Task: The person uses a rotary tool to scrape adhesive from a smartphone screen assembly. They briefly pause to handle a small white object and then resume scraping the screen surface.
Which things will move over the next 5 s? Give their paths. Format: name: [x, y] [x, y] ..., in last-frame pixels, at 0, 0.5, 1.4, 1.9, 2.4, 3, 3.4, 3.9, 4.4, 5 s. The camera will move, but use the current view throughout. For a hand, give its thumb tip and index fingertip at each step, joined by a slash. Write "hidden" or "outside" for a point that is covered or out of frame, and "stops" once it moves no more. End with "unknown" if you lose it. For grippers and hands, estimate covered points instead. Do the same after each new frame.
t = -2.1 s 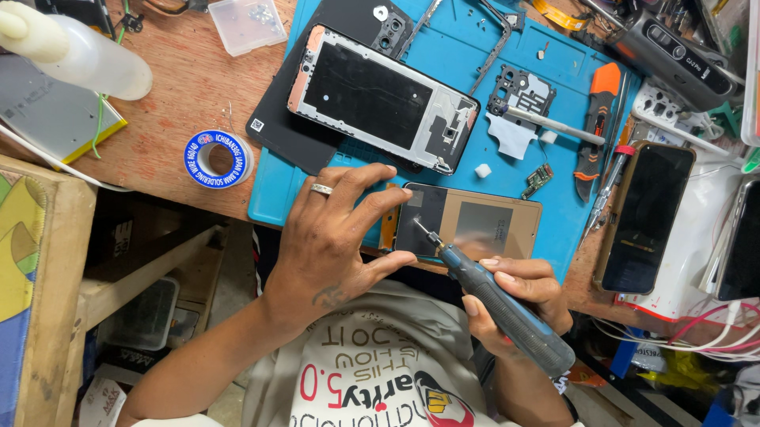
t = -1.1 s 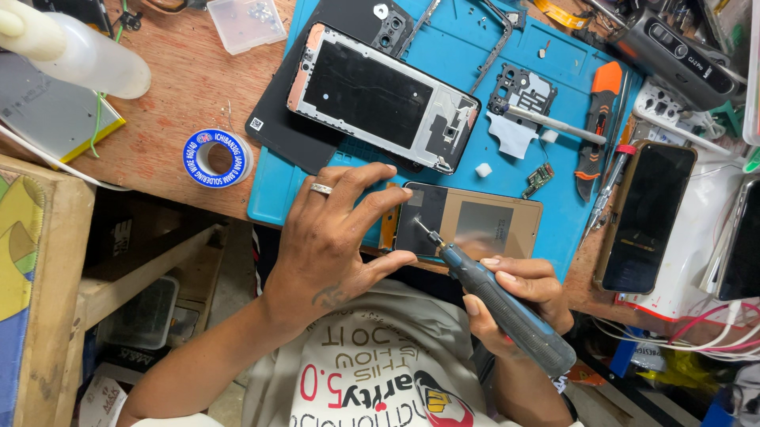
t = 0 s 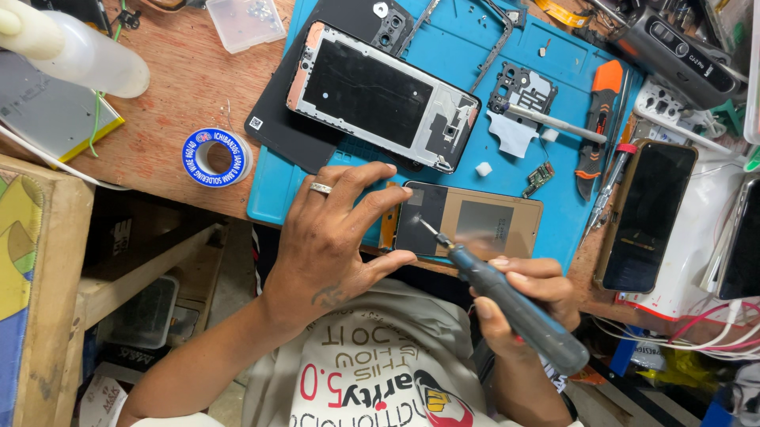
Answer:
blue-grey rotary tool: [513, 306] [526, 306] [592, 300] [591, 301] [603, 301] [601, 306] [635, 309] [582, 333] [518, 317] [508, 313]
copper-backed phone screen assembly with orange flex cable: [468, 223] [471, 225] [493, 238] [501, 243] [512, 264] [484, 282] [489, 259] [383, 198] [363, 243] [366, 246]
left hand: [413, 261]/[401, 194] [405, 222]/[411, 175] [411, 221]/[408, 193] [418, 227]/[406, 202] [485, 214]/[442, 171] [494, 264]/[477, 234] [470, 266]/[463, 242] [415, 241]/[413, 234] [405, 258]/[411, 254] [411, 258]/[418, 257]
right hand: [482, 299]/[513, 277] [500, 307]/[531, 278] [597, 345]/[601, 284] [600, 345]/[596, 282] [614, 342]/[603, 283] [617, 344]/[601, 286] [653, 348]/[633, 293] [571, 357]/[592, 308] [489, 320]/[528, 292] [479, 305]/[514, 284]

